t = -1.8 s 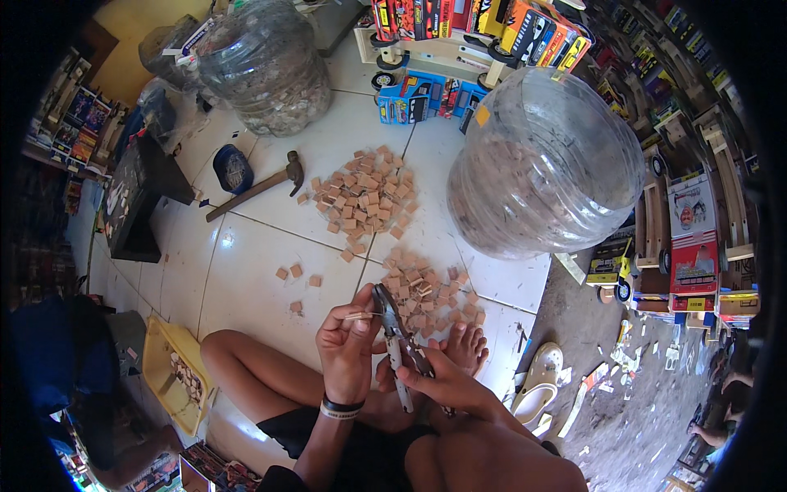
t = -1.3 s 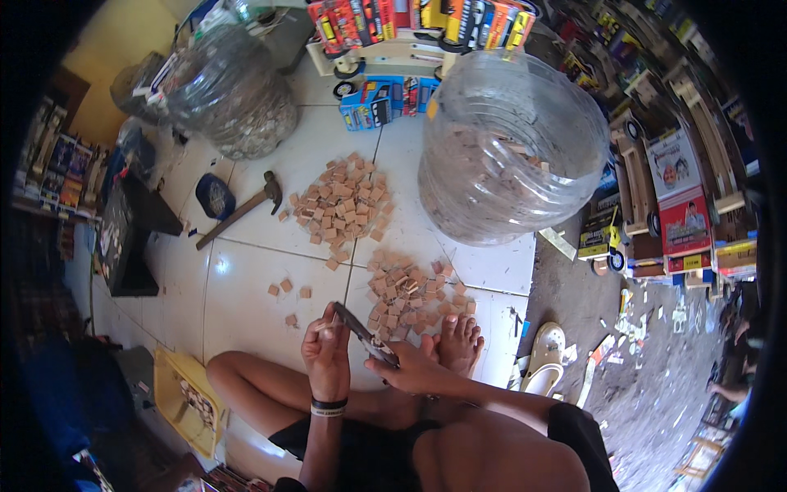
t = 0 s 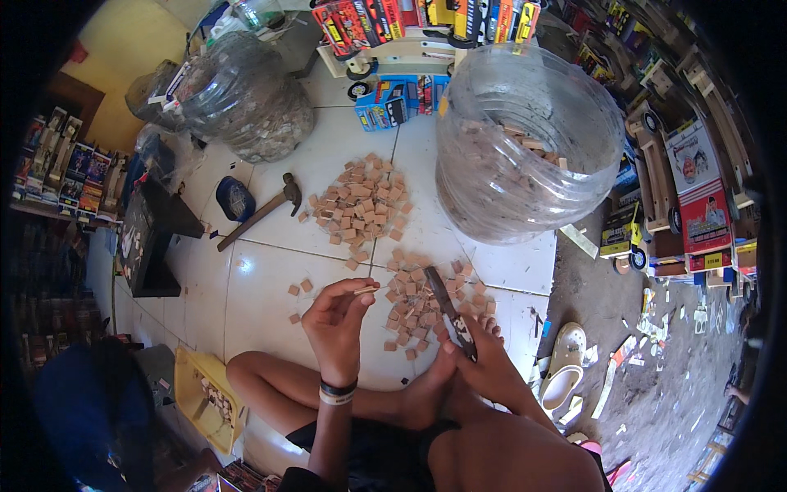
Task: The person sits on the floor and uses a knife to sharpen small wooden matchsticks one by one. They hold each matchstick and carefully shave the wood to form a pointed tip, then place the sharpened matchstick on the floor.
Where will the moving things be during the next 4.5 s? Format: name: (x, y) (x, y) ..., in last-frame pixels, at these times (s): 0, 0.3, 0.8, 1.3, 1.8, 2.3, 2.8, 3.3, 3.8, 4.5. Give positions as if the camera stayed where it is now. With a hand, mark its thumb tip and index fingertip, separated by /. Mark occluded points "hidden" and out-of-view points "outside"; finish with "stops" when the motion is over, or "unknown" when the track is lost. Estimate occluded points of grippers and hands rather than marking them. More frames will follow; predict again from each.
metal cutting pliers: (451, 314) (423, 326) (424, 324) (414, 314) (421, 297) (390, 331) (406, 337) (417, 339) (383, 341) (387, 330)
small wooden square with nail: (365, 290) (361, 302) (376, 299) (370, 289) (340, 289) (328, 325) (312, 345) (334, 349) (300, 333) (335, 320)
left hand: (368, 295)/(363, 283) (367, 304)/(353, 295) (378, 303)/(370, 292) (372, 295)/(365, 279) (339, 293)/(335, 279) (328, 323)/(324, 308) (324, 348)/(337, 309) (351, 342)/(362, 324) (329, 338)/(330, 312) (335, 322)/(335, 311)
right hand: (448, 346)/(457, 313) (430, 361)/(429, 323) (431, 361)/(429, 325) (433, 348)/(431, 313) (446, 337)/(436, 284) (408, 360)/(388, 318) (413, 370)/(396, 340) (424, 369)/(414, 343) (395, 370)/(380, 335) (394, 371)/(380, 346)

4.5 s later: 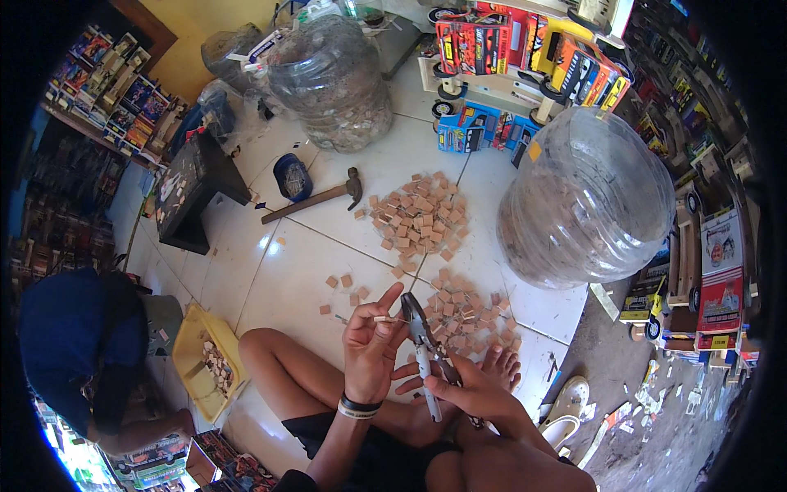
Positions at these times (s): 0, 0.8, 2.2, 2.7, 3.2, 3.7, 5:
metal cutting pliers: (424, 342) (419, 348) (440, 352) (443, 350) (444, 350) (442, 350) (454, 330)
small wooden square with nail: (386, 320) (381, 324) (340, 312) stops
small wooden square with nail: hidden hidden (396, 317) (401, 322) (405, 323) (405, 324) (393, 301)
left hand: (382, 322)/(384, 311) (383, 326)/(381, 314) (402, 322)/(398, 306) (404, 326)/(402, 313) (406, 330)/(406, 315) (406, 328)/(409, 313) (395, 302)/(401, 298)
right hand: (423, 381)/(411, 356) (407, 383)/(412, 375) (443, 384)/(446, 358) (441, 382)/(443, 353) (443, 381)/(446, 354) (440, 383)/(447, 356) (465, 366)/(465, 315)

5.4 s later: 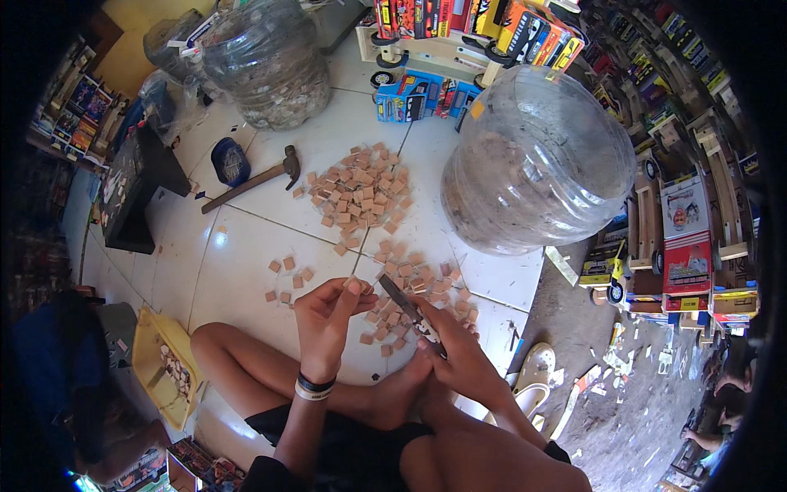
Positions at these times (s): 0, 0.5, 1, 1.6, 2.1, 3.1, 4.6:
metal cutting pliers: (412, 314) (422, 326) (414, 352) (408, 311) (411, 335) (420, 330) (480, 304)
small wooden square with nail: (360, 288) (374, 292) (364, 334) (359, 311) (355, 293) (381, 301) hidden
left hand: (355, 282)/(365, 284) (367, 286)/(379, 290) (382, 329)/(397, 308) (398, 298)/(400, 288) (352, 290)/(362, 295) (379, 299)/(383, 304) (358, 271)/(364, 253)
right hand: (420, 343)/(418, 299) (426, 353)/(430, 315) (417, 387)/(413, 341) (416, 345)/(417, 309) (419, 372)/(413, 333) (421, 367)/(411, 360) (471, 328)/(480, 305)

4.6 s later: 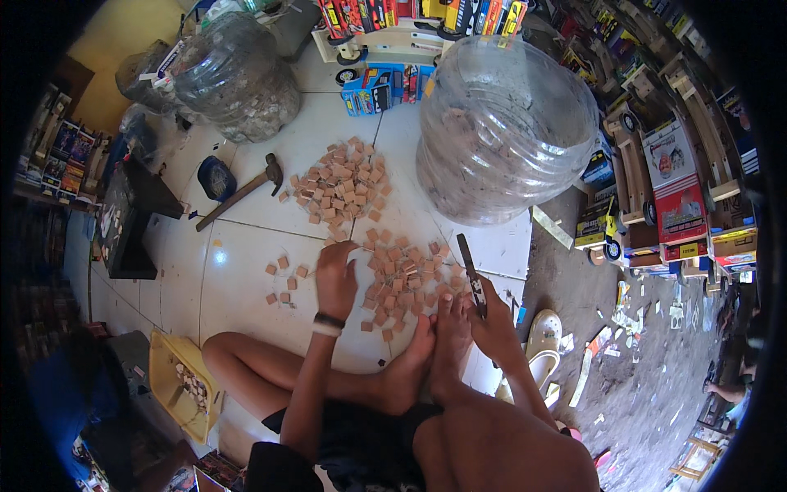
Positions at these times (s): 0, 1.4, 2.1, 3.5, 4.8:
metal cutting pliers: (472, 277) (428, 316) (423, 313) (445, 299) (445, 303)
left hand: (351, 262)/(353, 244) (283, 287)/(276, 271) (289, 261)/(293, 246) (407, 275)/(416, 261) (414, 272)/(415, 257)
right hand: (466, 301)/(473, 278) (433, 340)/(435, 312) (429, 337)/(431, 303) (442, 326)/(449, 295) (441, 331)/(446, 299)

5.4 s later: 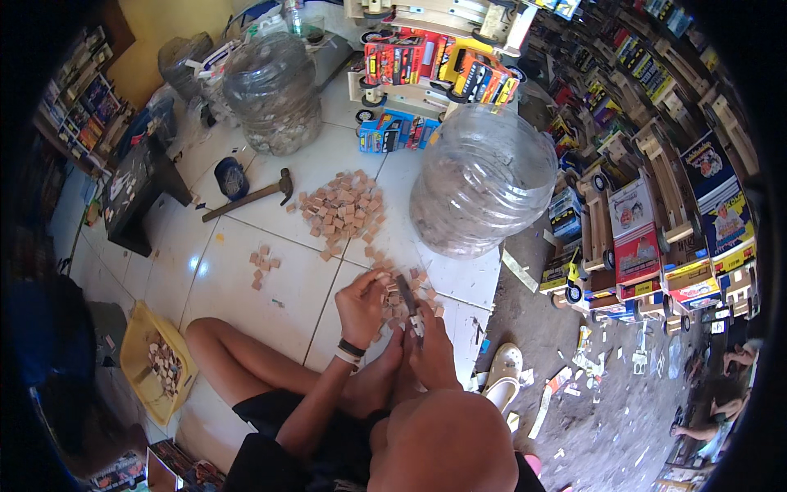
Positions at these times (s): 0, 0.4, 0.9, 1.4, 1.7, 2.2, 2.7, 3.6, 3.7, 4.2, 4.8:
left hand: (385, 280)/(387, 271) (374, 268)/(381, 264) (374, 272)/(381, 270) (377, 276)/(382, 267) (379, 275)/(384, 268) (382, 274)/(387, 269) (380, 288)/(403, 276) (380, 281)/(387, 277) (382, 278)/(387, 276) (392, 289)/(395, 282) (393, 290)/(398, 284)
right hand: (413, 333)/(424, 301) (422, 337)/(429, 303) (412, 336)/(420, 301) (412, 335)/(419, 302) (413, 335)/(421, 302) (415, 334)/(421, 304) (409, 352)/(402, 331) (400, 350)/(407, 318) (407, 346)/(413, 315) (412, 339)/(409, 311) (412, 340)/(411, 322)

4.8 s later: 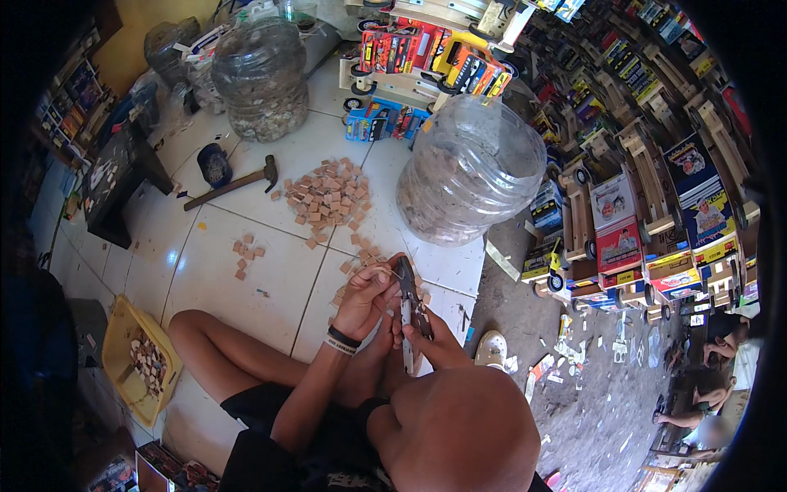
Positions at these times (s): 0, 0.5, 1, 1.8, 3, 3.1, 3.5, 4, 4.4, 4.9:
metal cutting pliers: (409, 303) (409, 305) (410, 306) (454, 310) (580, 383) (587, 383) (586, 340) (583, 433) (506, 411) (661, 371)
small wooden square with nail: hidden hidden hidden hidden hidden hidden hidden (310, 304) (273, 244) (311, 238)
left hand: (383, 277)/(388, 271) (383, 277)/(386, 277) (384, 279)/(388, 276) (273, 265)/(264, 254) (320, 240)/(319, 228) (313, 249)/(313, 239) (348, 330)/(337, 305) (315, 312)/(310, 304) (282, 255)/(285, 245) (321, 249)/(324, 234)
right hand: (403, 327)/(400, 309) (402, 330)/(395, 313) (402, 331)/(399, 325) (443, 330)/(443, 313) (389, 352)/(418, 322) (395, 352)/(428, 322) (437, 322)/(414, 327) (419, 430)/(423, 364) (469, 457)/(468, 401) (640, 370)/(657, 353)

